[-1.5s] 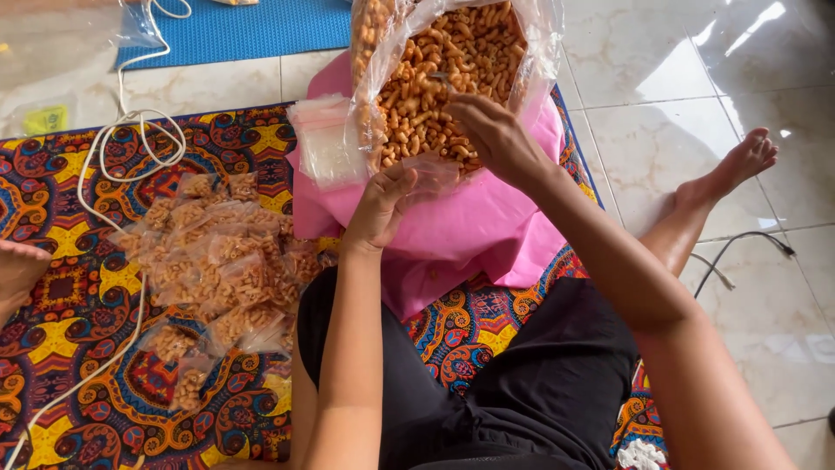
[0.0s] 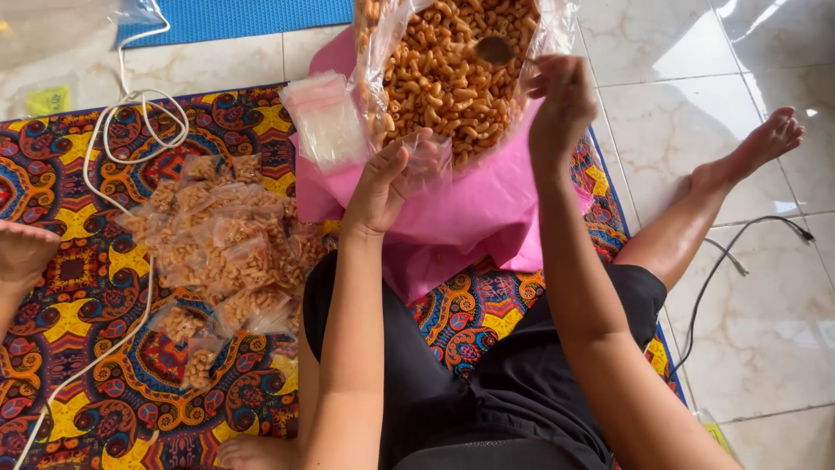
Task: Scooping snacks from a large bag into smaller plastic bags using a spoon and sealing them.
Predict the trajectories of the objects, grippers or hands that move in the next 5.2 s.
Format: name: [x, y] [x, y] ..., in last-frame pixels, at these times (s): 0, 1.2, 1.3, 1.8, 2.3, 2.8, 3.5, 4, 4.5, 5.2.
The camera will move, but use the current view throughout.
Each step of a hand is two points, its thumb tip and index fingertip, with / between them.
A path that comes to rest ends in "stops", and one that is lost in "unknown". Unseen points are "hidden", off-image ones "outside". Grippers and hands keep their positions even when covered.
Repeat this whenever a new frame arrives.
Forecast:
metal spoon: [522, 59] [508, 131] [494, 128] [508, 105] [484, 100] [509, 83] [495, 92] [494, 103] [468, 131] [473, 123]
small clear zip bag: [428, 159] [426, 156] [425, 156] [432, 169] stops
left hand: [404, 154]/[422, 131] [399, 143]/[418, 127] [400, 142]/[417, 125] [419, 162]/[429, 133] [421, 160]/[430, 141] [423, 158]/[439, 138] [421, 156]/[440, 137] [424, 158]/[435, 141] [420, 160]/[437, 133] [418, 159]/[436, 131]
right hand: [560, 60]/[538, 68] [548, 115]/[526, 130] [534, 114]/[510, 126] [587, 80]/[554, 89] [523, 51]/[506, 59] [566, 25]/[542, 40] [572, 70]/[549, 79] [561, 48]/[535, 57] [484, 106]/[467, 113] [510, 83]/[494, 88]

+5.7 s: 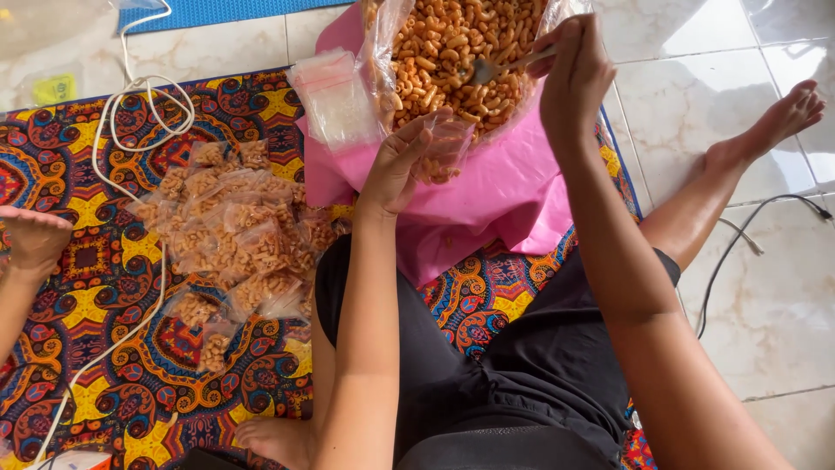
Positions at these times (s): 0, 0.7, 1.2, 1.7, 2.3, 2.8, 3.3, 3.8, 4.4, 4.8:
metal spoon: [511, 65] [525, 57] [494, 83] [483, 107] [509, 85] [494, 73] [511, 31] [501, 70] [520, 61] [502, 73]
right hand: [573, 23]/[554, 34] [620, 11]/[587, 24] [549, 47]/[529, 51] [518, 59]/[498, 68] [572, 36]/[554, 49] [559, 42]/[540, 50] [534, 50]/[526, 48] [545, 56]/[531, 61] [603, 25]/[577, 27] [581, 31]/[554, 30]

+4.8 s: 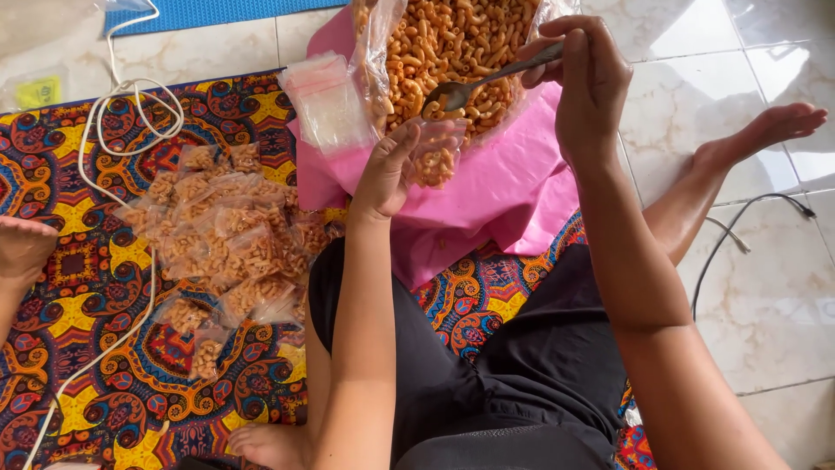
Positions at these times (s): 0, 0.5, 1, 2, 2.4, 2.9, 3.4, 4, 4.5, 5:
metal spoon: [496, 74] [486, 90] [483, 85] [512, 59] [494, 52] [481, 58] [505, 52] [490, 69] [470, 97] [486, 77]
left hand: [417, 131]/[439, 127] [415, 132]/[428, 133] [416, 135]/[431, 133] [420, 137]/[449, 141] [413, 129]/[447, 124] [410, 133]/[439, 119] [409, 135]/[437, 116] [414, 135]/[432, 124] [450, 173]/[449, 134] [449, 163]/[456, 144]
right hand: [574, 33]/[547, 32] [550, 46]/[528, 51] [550, 28]/[524, 40] [581, 10]/[560, 14] [546, 38]/[530, 42] [541, 44]/[526, 48] [583, 19]/[561, 24] [560, 14]/[535, 19] [501, 40]/[482, 51] [534, 19]/[507, 34]

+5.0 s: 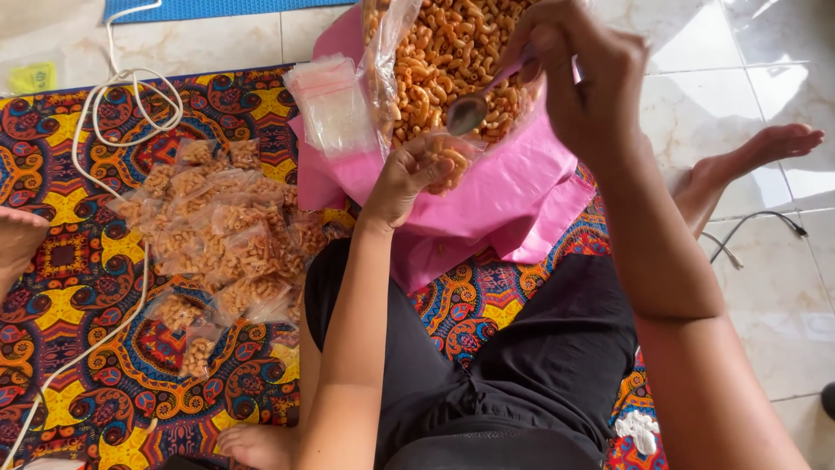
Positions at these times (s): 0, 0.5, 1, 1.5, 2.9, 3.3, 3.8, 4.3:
metal spoon: [493, 85] [495, 90] [483, 104] [527, 67] [493, 71] [494, 87] [486, 95] [482, 95]
small clear zip bag: [447, 162] [447, 168] [443, 171] [429, 159] [432, 158] [435, 161] [443, 170] [444, 169]
left hand: [450, 168]/[457, 149] [445, 166]/[456, 159] [439, 156]/[453, 164] [404, 133]/[433, 144] [407, 135]/[444, 126] [411, 137]/[442, 141] [446, 165]/[454, 156] [445, 163]/[456, 153]
right hand: [544, 29]/[516, 42] [572, 33]/[547, 46] [542, 52]/[523, 62] [584, 18]/[566, 27] [572, 26]/[538, 33] [574, 7]/[542, 29] [549, 9]/[526, 34] [534, 22]/[515, 41]

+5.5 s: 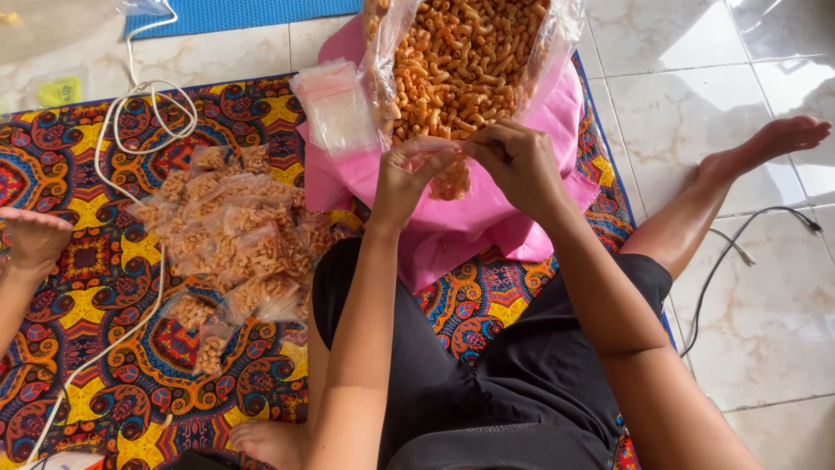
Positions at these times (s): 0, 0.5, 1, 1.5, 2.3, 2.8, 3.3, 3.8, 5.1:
metal spoon: [502, 154] [525, 187] [527, 213] [515, 244] [493, 267] [546, 268] [562, 286] [558, 287] [545, 265]
small clear zip bag: [446, 171] [446, 186] [441, 215] [439, 256] [406, 275] [240, 264] [263, 261] stops
small clear zip bag: hidden hidden hidden hidden hidden hidden [331, 113] [325, 112] [405, 209]
left hand: [457, 153]/[457, 145] [458, 172]/[457, 162] [452, 194]/[455, 188] [453, 244]/[451, 229] [393, 258]/[407, 257] [220, 259]/[223, 249] [325, 101]/[294, 107] [309, 109]/[301, 108] [398, 176]/[392, 168]
right hand: [466, 147]/[469, 146] [470, 166]/[475, 166] [474, 197]/[479, 197] [469, 239]/[465, 236] [444, 261]/[444, 259] [512, 236]/[500, 241] [545, 238]/[525, 245] [539, 239]/[520, 246] [512, 217]/[500, 207]

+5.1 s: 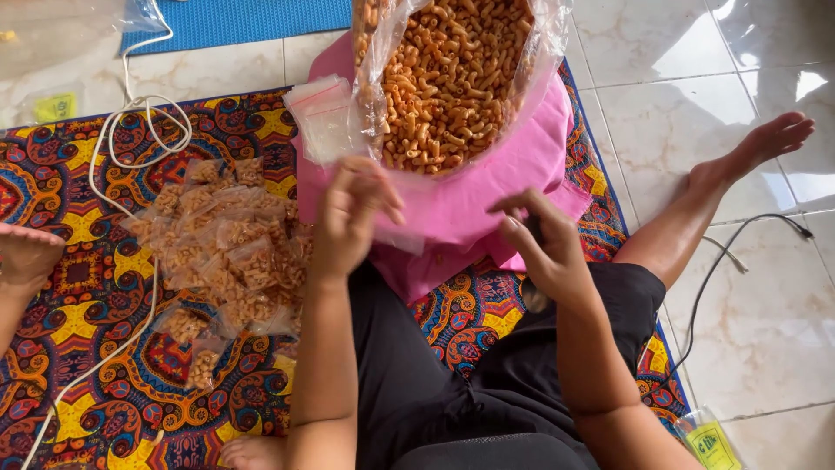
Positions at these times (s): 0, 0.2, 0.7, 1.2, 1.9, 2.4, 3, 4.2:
metal spoon: [534, 268] [513, 238] [534, 253] [515, 272] [558, 266] [541, 245] hidden hidden
small clear zip bag: [395, 213] [451, 241] [457, 244] [476, 236] [449, 264] [466, 247] [454, 254] [466, 212]
left hand: [388, 181]/[382, 172] [453, 222]/[452, 212] [461, 258]/[453, 253] [466, 268]/[468, 277] [455, 285]/[457, 298] [441, 241]/[441, 240] [458, 229]/[478, 225] [471, 184]/[490, 179]
right hand: [501, 220]/[489, 210] [469, 229]/[467, 225] [492, 238]/[493, 235] [469, 273]/[479, 272] [487, 283]/[478, 292] [484, 243]/[496, 247] [473, 266]/[486, 245] [485, 200]/[486, 200]

